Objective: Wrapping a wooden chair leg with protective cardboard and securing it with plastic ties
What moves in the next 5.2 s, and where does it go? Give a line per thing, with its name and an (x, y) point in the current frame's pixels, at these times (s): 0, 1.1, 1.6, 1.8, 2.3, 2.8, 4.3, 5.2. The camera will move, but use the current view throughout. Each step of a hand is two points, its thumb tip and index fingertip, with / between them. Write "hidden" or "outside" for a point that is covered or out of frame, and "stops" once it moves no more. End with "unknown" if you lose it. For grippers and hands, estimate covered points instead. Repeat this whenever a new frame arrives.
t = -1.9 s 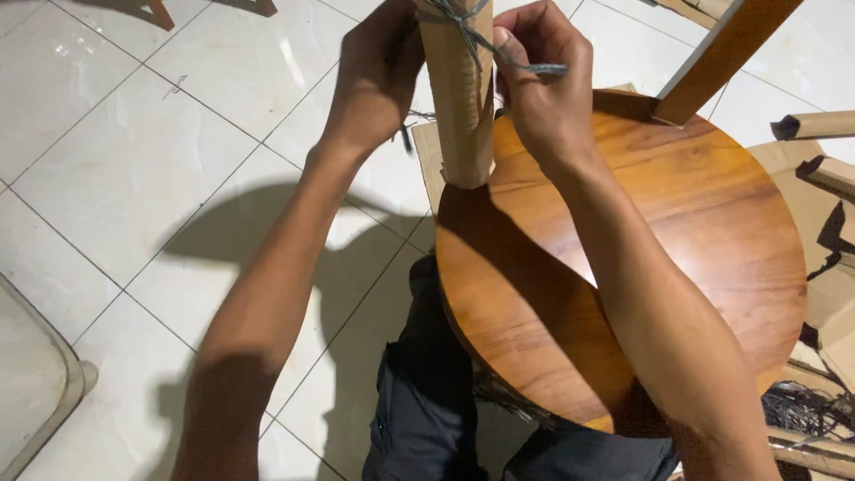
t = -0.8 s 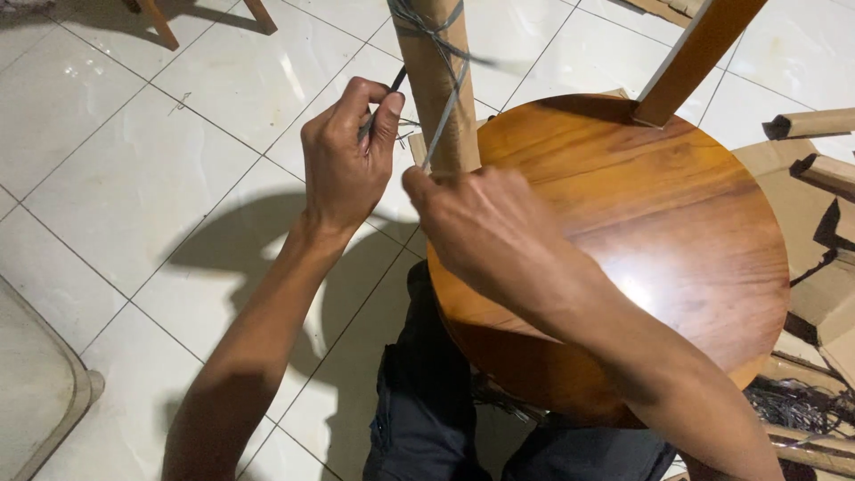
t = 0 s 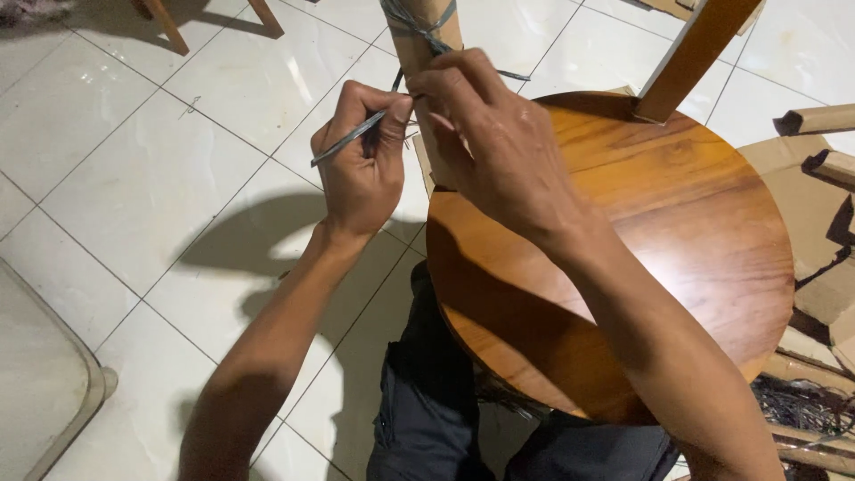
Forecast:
gray plastic tie: (381, 118) (419, 109) (431, 130) (430, 135) (447, 95) (457, 85) (432, 89) (429, 82)
left hand: (406, 101)/(401, 114) (435, 126)/(442, 127) (419, 88)/(418, 107) (420, 85)/(414, 125) (426, 95)/(447, 98) (397, 100)/(415, 97) (381, 89)/(397, 86) (432, 98)/(417, 66)
right hand: (433, 115)/(420, 92) (446, 115)/(429, 107) (443, 96)/(436, 87) (438, 106)/(435, 97) (442, 102)/(437, 98) (520, 69)/(493, 77) (444, 98)/(446, 77) (425, 96)/(426, 84)

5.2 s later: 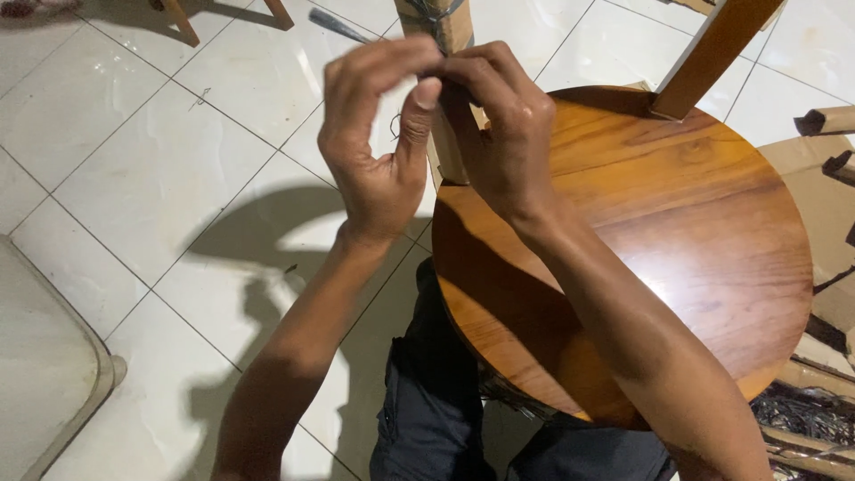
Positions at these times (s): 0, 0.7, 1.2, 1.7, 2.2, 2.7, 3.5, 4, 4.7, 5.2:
wooden chair with round seat and cardboard-wrapped leg: (621, 255) (621, 255) (621, 255) (621, 255) (621, 255) (621, 255) (621, 255) (618, 253) (582, 218) (568, 204)
left hand: (441, 87)/(427, 52) (430, 64)/(445, 55) (398, 75)/(411, 66) (433, 82)/(430, 74) (446, 74)/(440, 84) (442, 70)/(448, 76) (408, 57)/(414, 59) (447, 137)/(425, 90) (457, 132)/(437, 101) (460, 127)/(456, 142)
right hand: (434, 86)/(435, 72) (441, 84)/(440, 70) (449, 71)/(437, 74) (447, 80)/(451, 72) (452, 72)/(464, 74) (450, 77)/(466, 85) (472, 78)/(489, 86) (508, 115)/(508, 110) (572, 258)/(575, 233) (726, 396)/(732, 388)

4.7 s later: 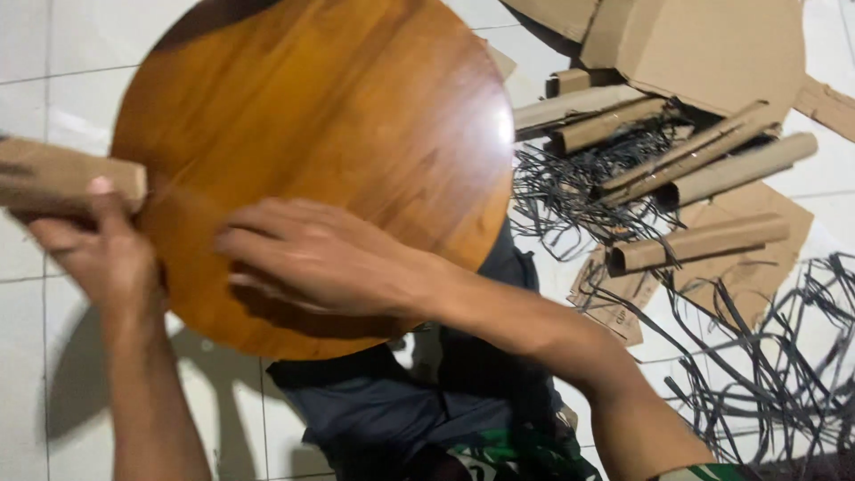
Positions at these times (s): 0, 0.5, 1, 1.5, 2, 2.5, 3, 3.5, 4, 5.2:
gray plastic tie: hidden hidden hidden hidden (588, 166) (622, 142) (472, 109) (180, 127) (161, 142) (160, 119)
left hand: (99, 192)/(16, 191) (89, 189)/(117, 198) (105, 183)/(85, 183) (102, 190)/(93, 193) (99, 193)/(117, 191) (93, 201)/(42, 200) (217, 219)/(180, 186) (212, 139)/(191, 119) (109, 144)/(122, 147) (9, 234)/(19, 226)
right hand: (246, 275)/(236, 243) (576, 189)/(576, 179) (552, 175)/(559, 175) (540, 187)/(548, 168) (580, 166)/(592, 150) (653, 140)/(640, 140) (467, 109)/(454, 112) (171, 107)/(222, 144) (178, 127)/(230, 166) (234, 47)/(251, 55)

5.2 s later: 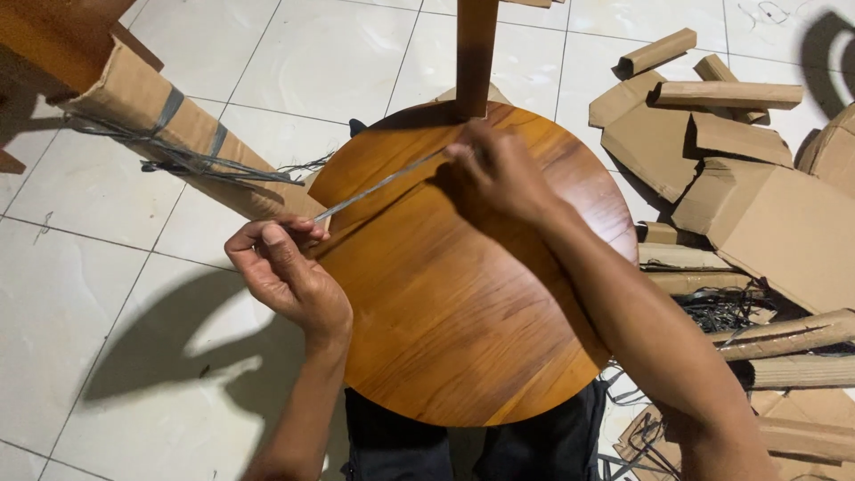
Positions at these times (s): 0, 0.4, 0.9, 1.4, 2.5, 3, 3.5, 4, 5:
wooden chair with round seat and cardboard-wrapped leg: (470, 263) (470, 263) (470, 263) (470, 269) (445, 286) stops
gray plastic tie: (381, 184) (414, 165) (360, 217) (398, 166) (289, 170) (197, 221) (205, 229) (212, 226) (227, 247)
left hand: (264, 229)/(268, 225) (281, 228)/(285, 223) (300, 227)/(296, 222) (300, 193)/(255, 182) (183, 185)/(194, 175) (151, 261)/(166, 246) (176, 265)/(188, 252) (168, 294)/(180, 279) (236, 306)/(242, 300)
right hand: (444, 153)/(448, 159) (501, 93)/(504, 106) (378, 220)/(372, 236) (291, 151)/(292, 155) (299, 180)/(284, 178) (312, 199)/(304, 193) (317, 203)/(272, 203) (308, 210)/(283, 214) (265, 225)/(240, 228)

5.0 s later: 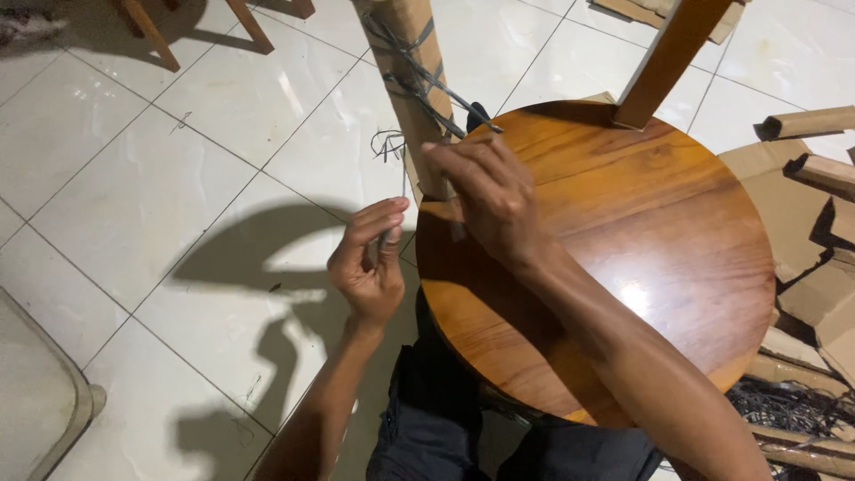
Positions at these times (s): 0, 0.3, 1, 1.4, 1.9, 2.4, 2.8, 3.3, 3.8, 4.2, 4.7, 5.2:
gray plastic tie: (407, 167) (413, 174) (416, 160) (404, 172) (397, 181) (420, 170) (440, 178) (426, 148) (444, 138) (452, 138) (439, 133) (433, 133)
left hand: (397, 222)/(403, 218) (418, 219)/(421, 211) (418, 212)/(415, 205) (412, 226)/(419, 220) (431, 224)/(441, 212) (405, 149)/(404, 165) (424, 153)/(430, 180) (390, 147)/(402, 152) (362, 122)/(372, 125) (356, 118)/(368, 131) (362, 125)/(373, 140) (365, 129)/(372, 142)
right hand: (443, 158)/(422, 155) (426, 144)/(411, 143) (450, 126)/(433, 117) (421, 166)/(407, 163) (411, 191)/(402, 169) (428, 165)/(414, 164) (436, 167)/(433, 173) (451, 142)/(448, 151) (506, 112)/(491, 122) (438, 166)/(437, 164) (457, 136)/(451, 131) (461, 136)/(459, 137)

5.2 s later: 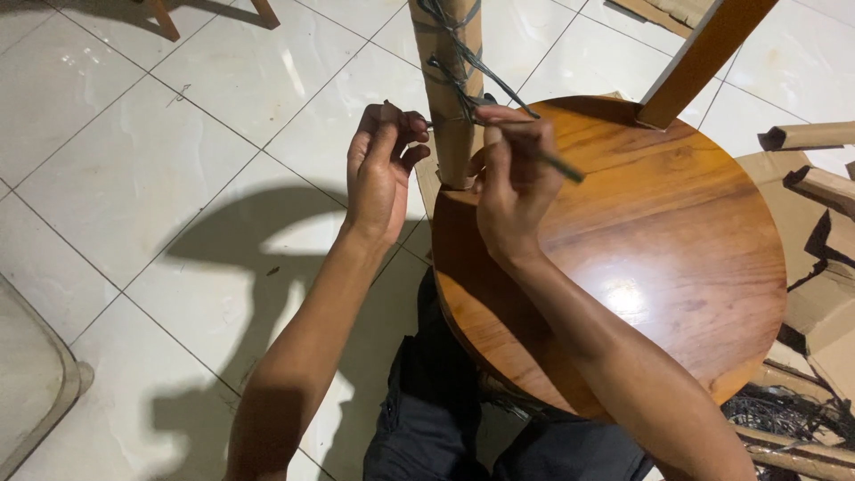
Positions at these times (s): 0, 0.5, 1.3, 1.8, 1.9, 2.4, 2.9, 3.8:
gray plastic tie: (462, 120) (444, 127) (445, 127) (435, 144) (438, 142) (455, 148) (456, 137) (471, 130)
left hand: (390, 110)/(397, 126) (394, 127)/(409, 138) (436, 131)/(452, 110) (446, 127)/(443, 117) (447, 125)/(443, 119) (445, 168)/(445, 166) (441, 133)/(452, 115) (470, 127)/(456, 128)
right hand: (494, 124)/(490, 125) (475, 128)/(466, 124) (455, 137)/(448, 128) (462, 137)/(456, 127) (464, 132)/(456, 129) (471, 122)/(457, 137) (462, 151)/(462, 134) (471, 130)/(478, 130)

